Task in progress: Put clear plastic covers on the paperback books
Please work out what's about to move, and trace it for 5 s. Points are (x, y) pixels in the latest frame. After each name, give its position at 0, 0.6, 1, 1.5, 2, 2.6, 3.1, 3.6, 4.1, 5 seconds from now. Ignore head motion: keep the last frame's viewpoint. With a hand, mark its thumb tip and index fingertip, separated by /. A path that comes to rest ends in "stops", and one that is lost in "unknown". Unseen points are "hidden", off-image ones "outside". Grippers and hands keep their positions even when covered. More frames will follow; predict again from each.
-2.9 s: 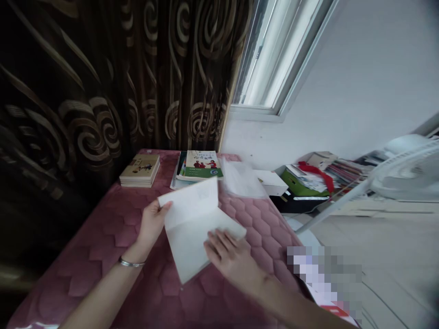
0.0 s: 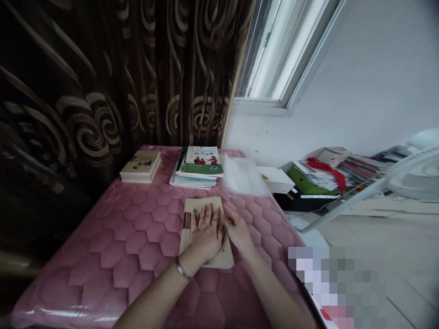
beige illustrated paperback book: (205, 233) (206, 233) (205, 233) (206, 234) (205, 234) (205, 234) (205, 233) (206, 233) (211, 232) (196, 193)
clear plastic book cover: (205, 233) (206, 233) (206, 234) (207, 234) (206, 234) (207, 234) (206, 234) (207, 234) (213, 232) (199, 193)
left hand: (220, 227)/(217, 209) (216, 226)/(212, 208) (191, 220)/(188, 206) (212, 219)/(208, 204) (187, 223)/(185, 208) (189, 244)/(192, 223) (186, 226)/(187, 218) (198, 221)/(194, 216) (210, 227)/(203, 214) (164, 187)/(181, 195)
right hand: (225, 217)/(220, 203) (224, 224)/(217, 213) (222, 224)/(218, 213) (223, 225)/(217, 214) (223, 224)/(218, 214) (220, 238)/(219, 225) unknown

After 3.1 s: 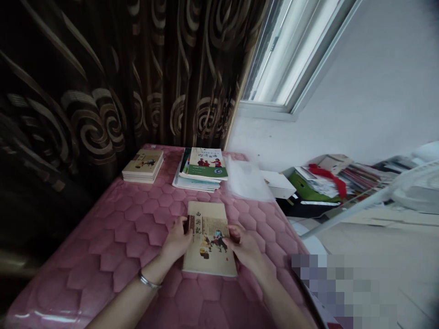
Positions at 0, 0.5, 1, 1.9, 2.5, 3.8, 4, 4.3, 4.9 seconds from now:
beige illustrated paperback book: (209, 238) (209, 238) (217, 237) (203, 197) (198, 225) (199, 232) stops
clear plastic book cover: (209, 238) (209, 238) (217, 237) (203, 197) (198, 225) (199, 230) (199, 223) (195, 206) (197, 183)
left hand: (189, 230)/(190, 221) (202, 225)/(198, 220) (217, 234)/(209, 219) (169, 188)/(185, 198) unknown

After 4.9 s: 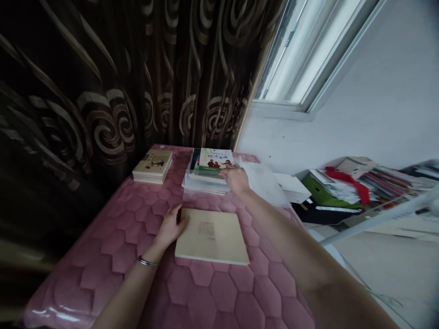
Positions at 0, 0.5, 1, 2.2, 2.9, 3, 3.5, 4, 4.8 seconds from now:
beige illustrated paperback book: (211, 236) (211, 236) (208, 235) (210, 234) (211, 235) (211, 236) (209, 236) (211, 236) (211, 256)
clear plastic book cover: (207, 185) (206, 193) (216, 199) stops
left hand: (186, 216)/(184, 205) (184, 216)/(185, 207) (184, 216)/(185, 207) (191, 253)/(196, 242) (188, 241)/(197, 238) (187, 239)/(194, 236) (207, 259)/(215, 247) (209, 256)/(218, 244) (212, 288)/(213, 274)
right hand: (220, 173)/(221, 175) (218, 188)/(212, 184) (230, 262)/(223, 247) (232, 255)/(226, 252) (233, 250)/(225, 246) (234, 246)/(227, 243) (235, 243)/(229, 242) (237, 238)/(231, 238) (228, 228)/(209, 219)

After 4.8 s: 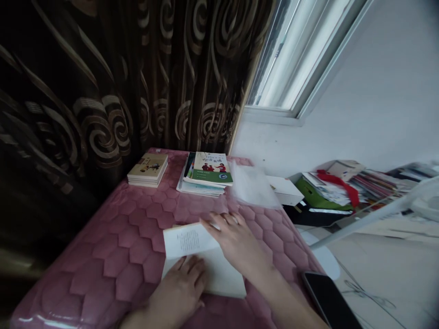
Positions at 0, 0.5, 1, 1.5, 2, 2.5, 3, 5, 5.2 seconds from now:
beige illustrated paperback book: (203, 259) (203, 257) (205, 254) (206, 253) (203, 256) (203, 256) (204, 253) (205, 249) (205, 249)
clear plastic book cover: (202, 207) (202, 207) (206, 201) (210, 194) (197, 195) (194, 201) (198, 199) (206, 192) (205, 194)
left hand: (203, 291)/(204, 277) (176, 224)/(175, 219) (175, 205)/(173, 206) (185, 200)/(184, 197) (181, 201)/(181, 203) (179, 203)/(179, 203) (180, 212)/(180, 205) (187, 214)/(179, 203) (186, 214)/(177, 203)
right hand: (220, 230)/(201, 221) (187, 233)/(178, 218) (180, 239)/(182, 218) (184, 240)/(183, 222) (179, 246)/(178, 231) (179, 246)/(177, 231) (185, 238)/(184, 228) unknown

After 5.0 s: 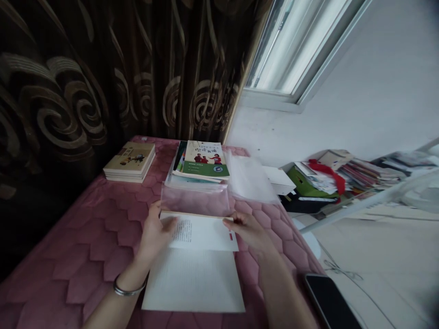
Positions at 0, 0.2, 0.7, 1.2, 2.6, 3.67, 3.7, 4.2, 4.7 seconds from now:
left hand: (175, 217)/(165, 204) (174, 216)/(163, 203) (172, 218)/(165, 206) (197, 238)/(207, 226) (203, 249)/(220, 236) (167, 210)/(157, 200) (168, 211)/(159, 202) (170, 213)/(166, 210) (168, 213)/(166, 211)

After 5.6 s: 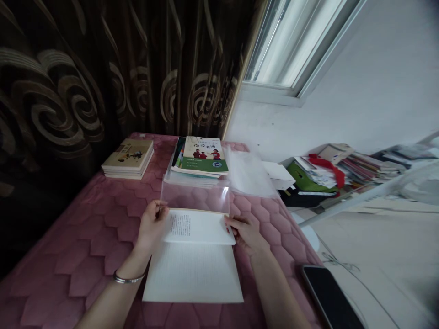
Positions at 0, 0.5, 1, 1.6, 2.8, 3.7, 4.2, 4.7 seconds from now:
left hand: (168, 209)/(165, 206) (172, 210)/(166, 206) (174, 212)/(166, 207) (173, 213)/(166, 208) (174, 213)/(165, 206) (173, 212)/(165, 209) (170, 212)/(163, 207) (165, 213)/(163, 218)
right hand: (224, 216)/(226, 224) (223, 214)/(225, 222) (223, 214)/(227, 225) (222, 217)/(222, 216) (223, 217)/(223, 224) (222, 214)/(230, 228) (221, 219)/(223, 227) (220, 217)/(222, 225)

